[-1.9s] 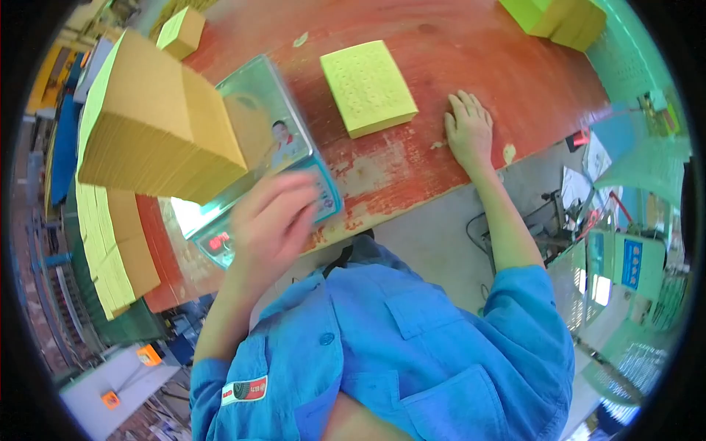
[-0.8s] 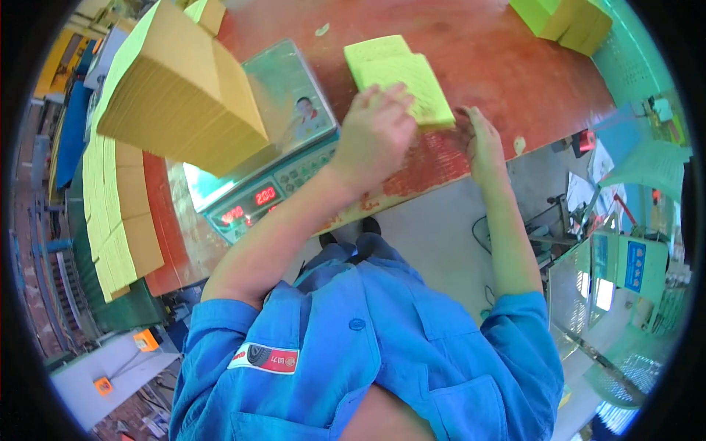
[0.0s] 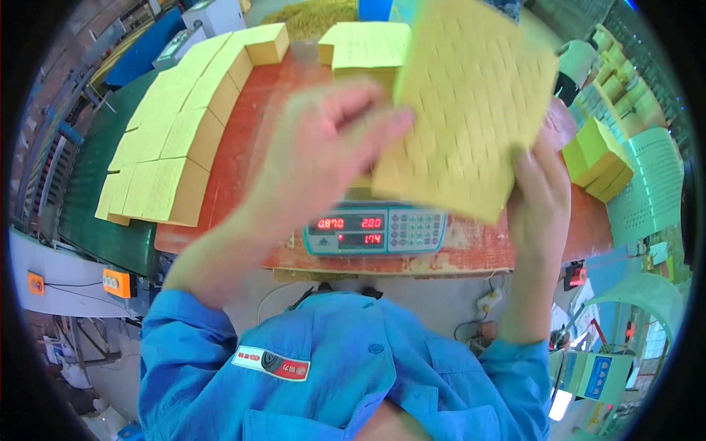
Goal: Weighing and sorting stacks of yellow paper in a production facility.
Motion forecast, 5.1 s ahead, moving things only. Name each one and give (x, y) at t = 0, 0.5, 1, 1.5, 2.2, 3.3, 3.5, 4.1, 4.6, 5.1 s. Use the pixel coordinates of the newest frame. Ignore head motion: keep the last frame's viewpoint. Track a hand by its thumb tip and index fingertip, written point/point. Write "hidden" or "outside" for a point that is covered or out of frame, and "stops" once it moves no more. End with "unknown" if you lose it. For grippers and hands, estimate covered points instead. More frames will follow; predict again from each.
tall yellow paper stack: (370, 61) (370, 61) (370, 61) (370, 61) (370, 61) (395, 127) (436, 122) (363, 147) (531, 201) (600, 236)
thin bundle of yellow paper: (466, 108) (385, 33) (386, 44) (382, 43) hidden hidden hidden hidden hidden hidden
left hand: (396, 126)/(392, 127) (344, 30)/(341, 48) (347, 40)/(338, 57) (328, 38)/(324, 59) (233, 226)/(237, 239) (384, 102)/(393, 81) (411, 113)/(405, 76) (413, 81)/(404, 54) (485, 128)/(469, 103) (539, 219)/(534, 197)
right hand: (519, 154)/(502, 136) (413, 26)/(414, 27) (415, 39)/(419, 37) (427, 41)/(433, 33) (510, 156)/(508, 146) (410, 127)/(392, 133) (443, 174)/(429, 163) (402, 207)/(382, 199) (510, 242)/(495, 227) (593, 241)/(585, 237)

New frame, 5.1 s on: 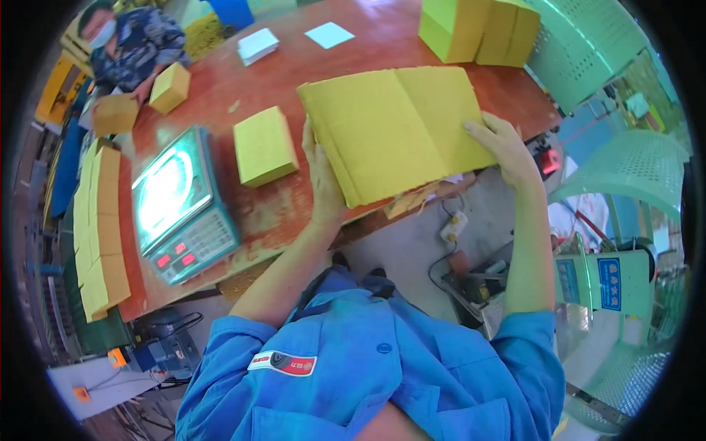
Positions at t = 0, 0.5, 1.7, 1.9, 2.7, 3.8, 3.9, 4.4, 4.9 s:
tall yellow paper stack: (395, 130) (409, 119) (393, 69) (393, 73) (357, 59) (394, 85) (396, 87) (388, 85) (385, 90)
left hand: (326, 153)/(323, 126) (317, 110)/(340, 120) (355, 114)/(331, 91) (365, 115)/(353, 99) (308, 38)/outside (314, 111)/(311, 98) (326, 99)/(323, 89) (294, 114)/(298, 101) (339, 109)/(326, 93)
right hand: (470, 128)/(462, 126) (483, 105)/(479, 116) (451, 95)/(451, 68) (442, 95)/(446, 70) (403, 82)/(388, 80) (481, 70)/(454, 64) (459, 71)/(440, 70) (448, 70)/(433, 64) (439, 87)/(427, 80)

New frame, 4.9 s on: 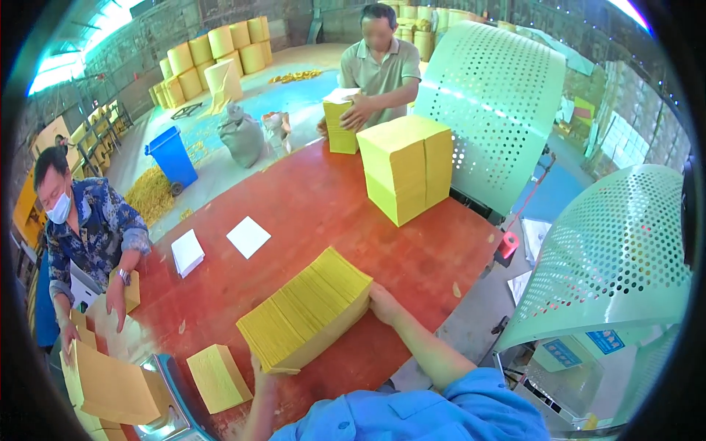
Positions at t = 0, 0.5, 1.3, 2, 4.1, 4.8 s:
tall yellow paper stack: (307, 311) (301, 300) (326, 233) (358, 187) stops
left hand: (269, 343)/(255, 322) (248, 299)/(247, 258) (293, 228)/(299, 229) (342, 161)/(340, 177) outside/(105, 431) outside
right hand: (361, 282)/(348, 274) (352, 261)/(330, 267) (376, 226)/(366, 235) (373, 246)/(381, 229) outside outside

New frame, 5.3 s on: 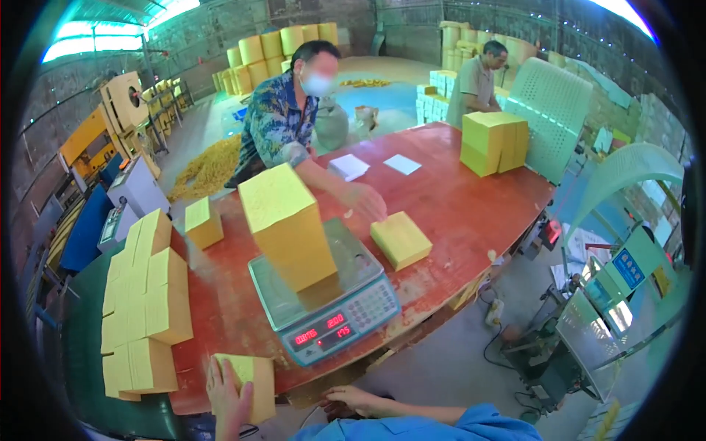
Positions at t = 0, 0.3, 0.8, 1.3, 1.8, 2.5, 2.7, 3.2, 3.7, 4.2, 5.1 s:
yellow paper block: (247, 386) (248, 385) (249, 384) (244, 380) (238, 381) (228, 382) (231, 381) (234, 379) (235, 380) (240, 380) (243, 377)
left hand: (250, 389)/(223, 363) (245, 385)/(218, 361) stops
right hand: (326, 396)/(320, 396) (352, 389)/(344, 391) (354, 386)/(346, 388) (301, 404)/(295, 402) (284, 401)/(276, 401) (282, 398)/(275, 399) (284, 399)/(275, 400) (290, 402)/(282, 400) (290, 405)/(284, 402) (283, 406)/(274, 400) (285, 410)/(273, 402)

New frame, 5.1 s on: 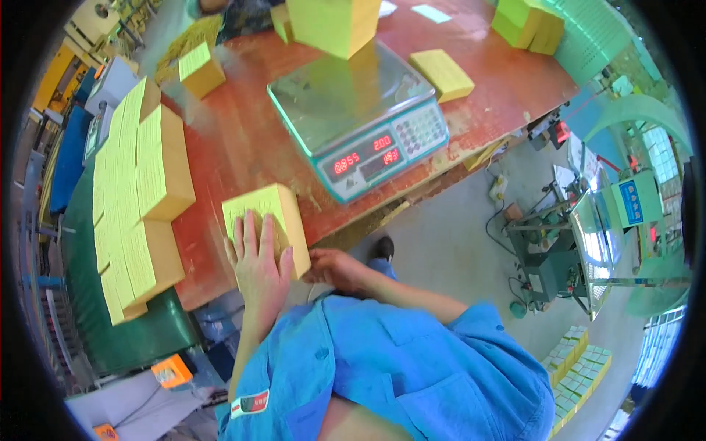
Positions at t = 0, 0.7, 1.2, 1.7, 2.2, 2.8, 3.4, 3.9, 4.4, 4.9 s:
yellow paper block: (267, 230) (235, 229) (313, 69) (351, 71) (358, 95) stops
yellow paper block: (165, 185) (165, 185) (165, 185) (165, 185) (167, 187) (231, 226) (240, 268) (261, 272) (320, 27) (338, 15)
left hand: (286, 253)/(266, 221) (194, 247)/(208, 226) (271, 114)/(294, 90) (278, 164)/(304, 153) (170, 180)/(143, 184) (221, 265)/(219, 217) (226, 312)/(239, 283) (255, 303)/(254, 283) (233, 69)/(240, 60) outside/(301, 15)
right hand: (313, 271)/(297, 264) (275, 274)/(255, 229) (346, 96)/(325, 48) (386, 88)/(359, 64) (367, 171)/(345, 136) (254, 189)/(245, 159) (265, 261)/(249, 228) (291, 262)/(271, 223) (382, 18)/(357, 39) (365, 11)/(354, 24)

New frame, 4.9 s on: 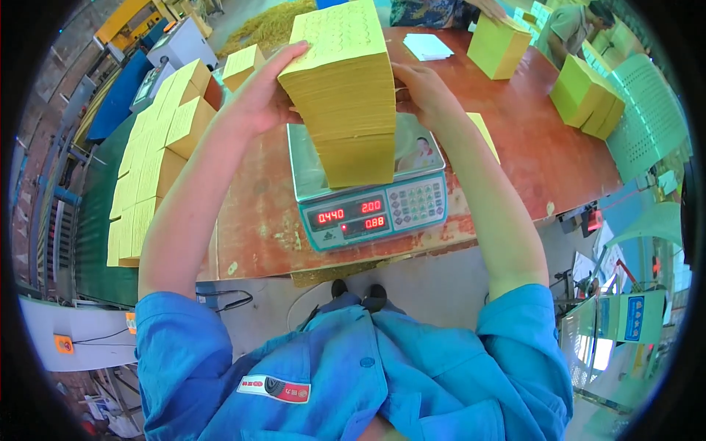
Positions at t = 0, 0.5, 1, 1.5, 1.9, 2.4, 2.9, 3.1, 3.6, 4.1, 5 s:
thin bundle of yellow paper: hidden hidden hidden hidden hidden hidden (471, 138) (471, 138) (467, 137) (488, 208) (457, 77)
left hand: (306, 44)/(318, 59) (314, 45)/(325, 65) (287, 82)/(312, 81) (220, 187)/(213, 177) (223, 256)/(208, 243) (226, 253)/(211, 240) (333, 270)/(333, 250) (477, 206)/(477, 193) (461, 163)/(461, 151) (484, 244)/(487, 237) (397, 105)/(385, 110)
right hand: (388, 64)/(376, 75) (390, 73)/(378, 85) (410, 80)/(399, 81) (499, 118)/(501, 109) (512, 189)/(518, 177) (510, 190)/(515, 181) (499, 196)/(507, 185) (494, 198)/(502, 186) (482, 208)/(487, 192) (494, 212)/(485, 208) (499, 125)/(492, 113)

